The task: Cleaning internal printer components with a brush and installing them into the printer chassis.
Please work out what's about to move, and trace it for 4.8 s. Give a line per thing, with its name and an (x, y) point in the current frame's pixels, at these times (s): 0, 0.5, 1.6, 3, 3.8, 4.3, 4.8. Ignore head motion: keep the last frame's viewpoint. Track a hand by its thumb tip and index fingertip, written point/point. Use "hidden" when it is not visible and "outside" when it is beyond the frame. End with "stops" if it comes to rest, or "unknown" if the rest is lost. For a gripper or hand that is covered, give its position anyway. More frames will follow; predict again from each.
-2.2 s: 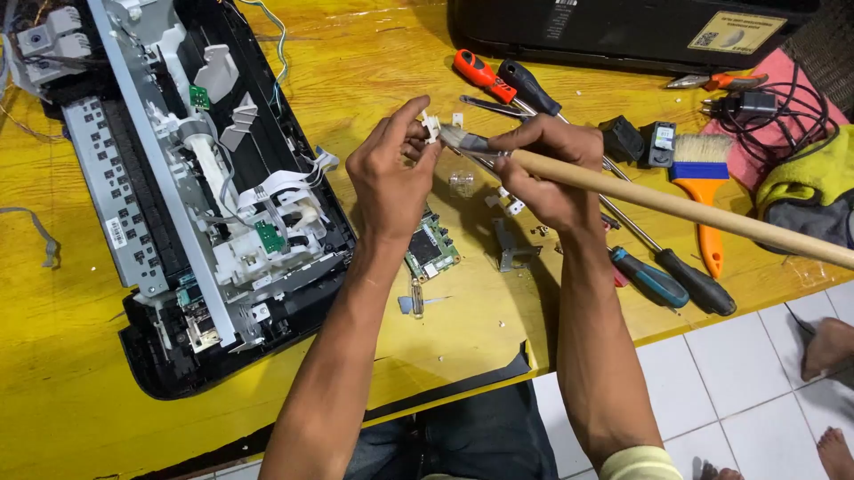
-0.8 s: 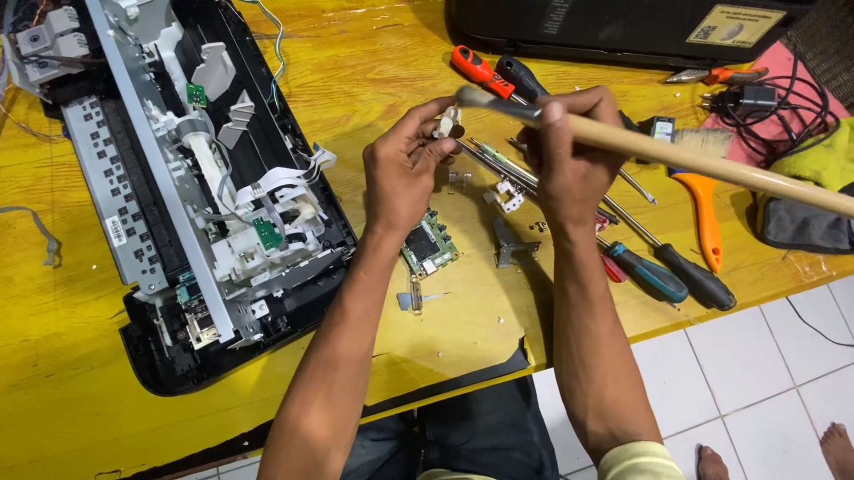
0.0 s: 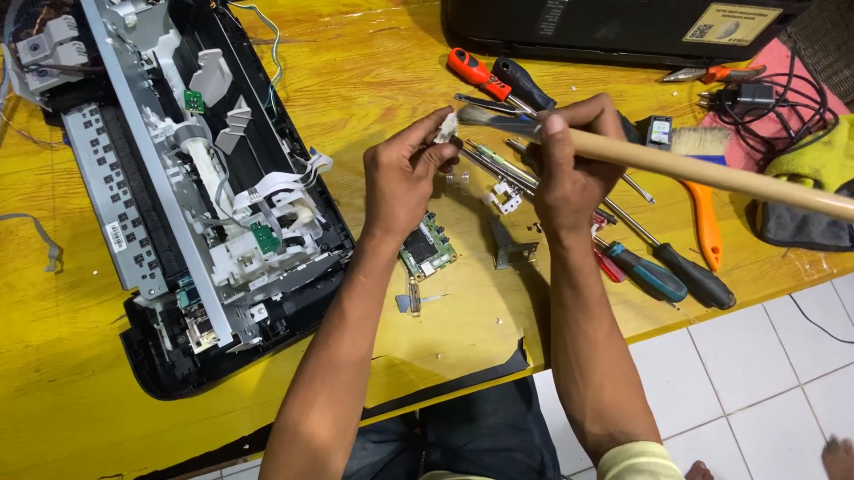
long wooden-handled brush: (664, 163) (657, 151) (652, 162) (658, 138) (612, 204) (452, 205) (471, 186)
small white plastic lever: (447, 127) (447, 126) (446, 120) (445, 125) (422, 166) (425, 161) (454, 126)
left hand: (448, 145)/(445, 109) (454, 149)/(446, 108) (430, 128)/(447, 109) (455, 147)/(433, 93) (422, 132)/(424, 97) (422, 126)/(422, 97) (452, 132)/(454, 110)
right hand: (552, 118)/(542, 119) (527, 113)/(532, 129) (510, 124)/(509, 139) (537, 106)/(537, 133) (507, 107)/(498, 93) (434, 171)/(443, 161) (461, 132)/(480, 119)

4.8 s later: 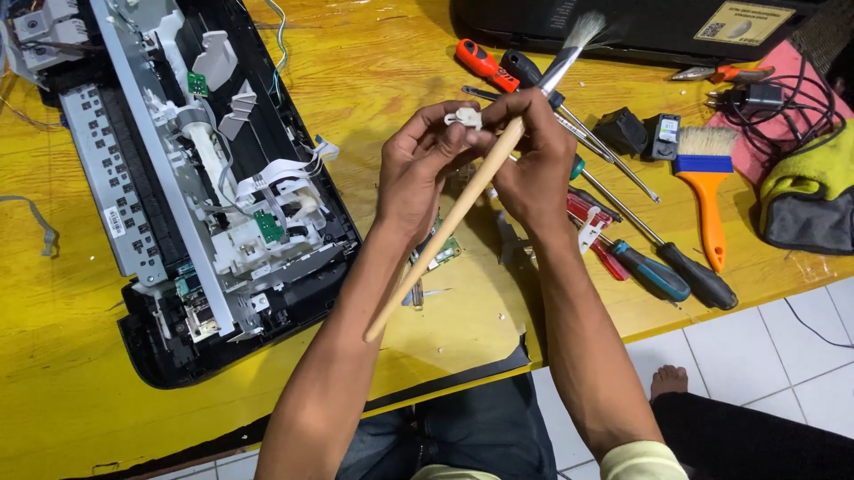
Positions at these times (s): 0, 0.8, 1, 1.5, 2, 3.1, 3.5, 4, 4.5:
long wooden-handled brush: (480, 180) (665, 187) (652, 191) (633, 219) (644, 247) (651, 218) (658, 219) (642, 209) (534, 223)
small white plastic lever: (464, 119) (442, 110) (444, 112) (448, 106) (435, 111) (434, 116) (436, 114) (450, 115) (456, 114)
left hand: (463, 125)/(464, 103) (430, 120)/(434, 94) (434, 120)/(436, 92) (447, 124)/(439, 94) (453, 126)/(433, 102) (449, 128)/(419, 102) (447, 124)/(426, 104) (451, 124)/(444, 110) (454, 123)/(455, 104)
right hand: (471, 125)/(492, 112) (552, 119)/(542, 105) (547, 127)/(533, 106) (524, 127)/(521, 116) (522, 120)/(527, 105) (512, 128)/(510, 140) (517, 120)/(511, 118) (522, 113)/(524, 106) (458, 130)/(469, 129)

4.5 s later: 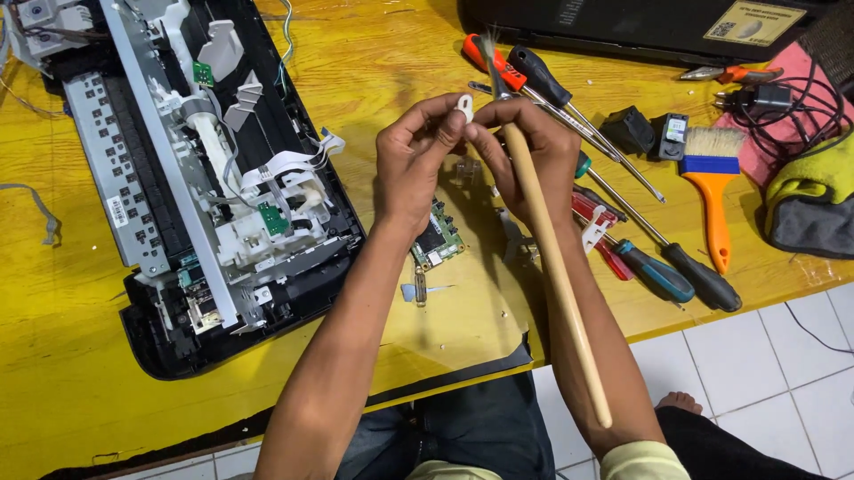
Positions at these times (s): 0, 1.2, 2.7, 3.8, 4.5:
long wooden-handled brush: (540, 220) (649, 181) (659, 200) (619, 220) (629, 175)
small white plastic lever: (464, 108) (444, 107) hidden (461, 142) hidden
green main circuit board: (435, 236) (435, 236) (435, 236) (436, 228) (436, 127)
left hand: (462, 118)/(463, 99) (450, 117)/(441, 112) (435, 162)/(451, 143) (454, 265)/(424, 184) (383, 129)/(450, 103)
right hand: (466, 124)/(477, 123) (544, 138)/(539, 137) (629, 76)/(621, 62) (518, 116)/(524, 105) (513, 154)/(514, 128)

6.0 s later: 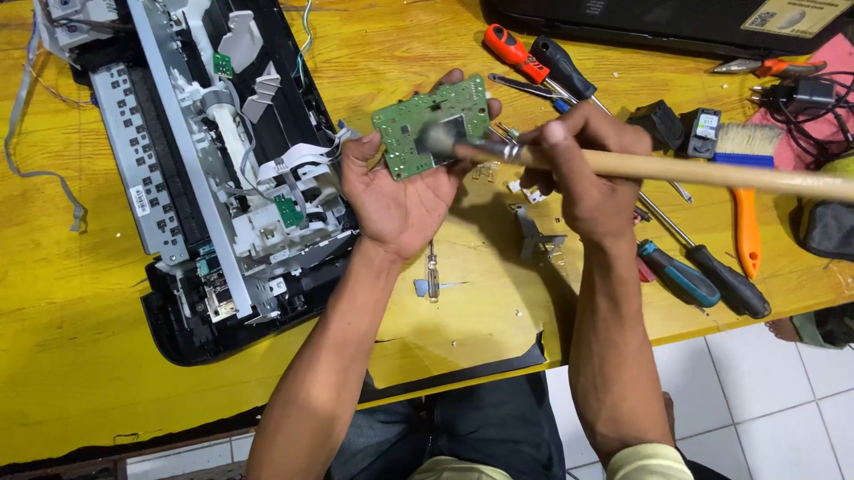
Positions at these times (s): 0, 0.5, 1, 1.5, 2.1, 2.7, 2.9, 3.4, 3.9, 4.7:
long wooden-handled brush: (647, 167) (667, 161) (689, 144) (690, 136) (717, 120) (667, 146) (657, 161) (664, 168) (639, 188) (652, 186)
green main circuit board: (431, 127) (434, 133) (439, 137) (437, 135) (458, 152) (448, 130) (436, 132) (427, 145) (428, 145) (439, 162)
left hand: (380, 133)/(456, 82) (380, 136)/(460, 88) (383, 137)/(468, 92) (385, 140)/(464, 91) (456, 145)/(462, 139) (417, 119)/(426, 78) (372, 110)/(429, 77) (333, 125)/(439, 78) (336, 125)/(439, 81) (363, 119)/(467, 93)
right hand: (546, 123)/(541, 151) (587, 119)/(590, 168) (615, 122)/(607, 162) (649, 91)/(628, 142) (682, 74)/(665, 116) (587, 104)/(571, 124) (547, 139)/(551, 167) (607, 112)/(591, 148) (547, 156)/(548, 190) (620, 124)/(585, 144)

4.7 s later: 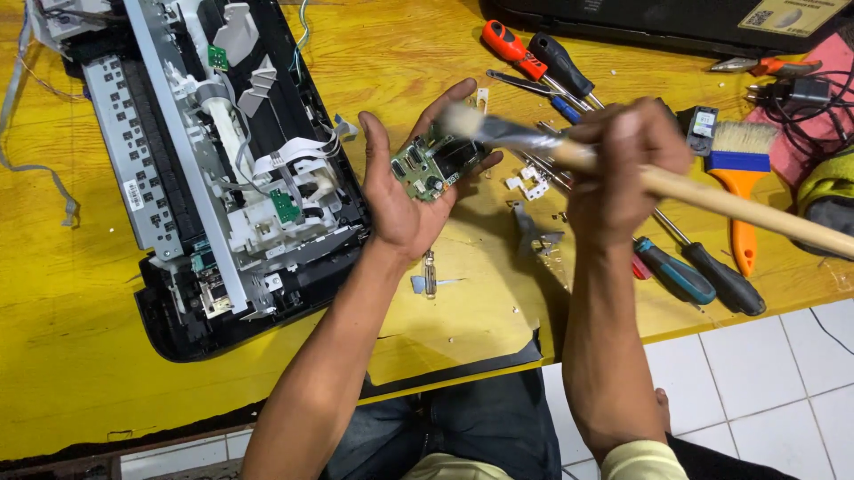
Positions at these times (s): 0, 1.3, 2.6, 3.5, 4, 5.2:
long wooden-handled brush: (654, 181) (677, 177) (695, 151) (620, 106) (616, 109) (509, 44)
green main circuit board: (439, 157) (445, 158) (454, 167) (523, 165) (543, 142) (446, 97)
left hand: (362, 113)/(468, 87) (369, 109)/(486, 114) (431, 126)/(487, 118) (489, 181)/(472, 140) (389, 368)/(378, 381) (478, 200)/(442, 144)
right hand: (622, 119)/(586, 140) (641, 132)/(642, 168) (682, 93)/(656, 130) (561, 140)/(571, 159) (563, 126)/(606, 136) (461, 72)/(489, 68)

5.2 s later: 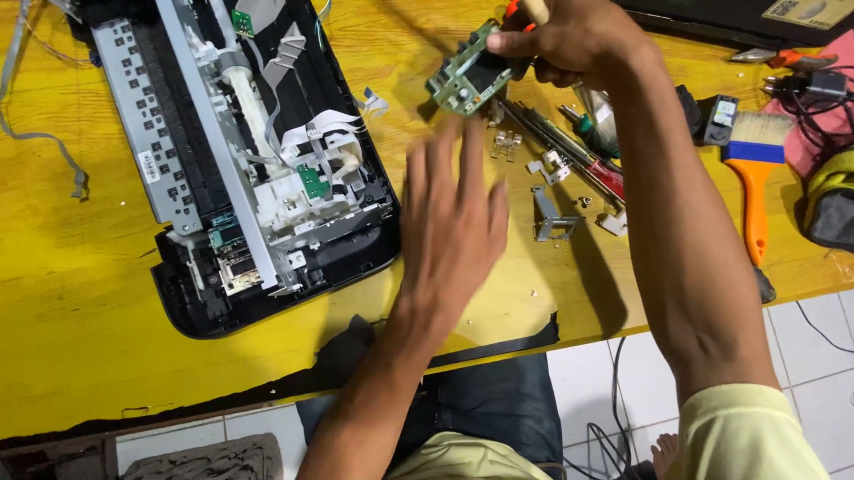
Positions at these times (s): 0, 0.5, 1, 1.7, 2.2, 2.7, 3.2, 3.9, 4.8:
long wooden-handled brush: (542, 19) (524, 47) (498, 62) (581, 50) (561, 55) (576, 78) (721, 41) (778, 255) (735, 367)
green main circuit board: (476, 71) (447, 80) (456, 82) (460, 83) (444, 91) stops
left hand: (506, 178)/(475, 119) (463, 125)/(419, 77) (472, 120)/(427, 72) (468, 122)/(435, 73) (515, 99)/(523, 80) (485, 96)/(500, 82) (476, 109)/(488, 97) (544, 238)/(546, 183) (556, 263)/(567, 224)
right hand: (490, 47)/(519, 43) (490, 93)/(503, 78) (499, 119)/(510, 99) (542, 88)/(555, 90) (524, 85)/(537, 95) (549, 116)/(571, 123) outside/(681, 5) (729, 252)/(718, 251) (674, 311)/(671, 294)

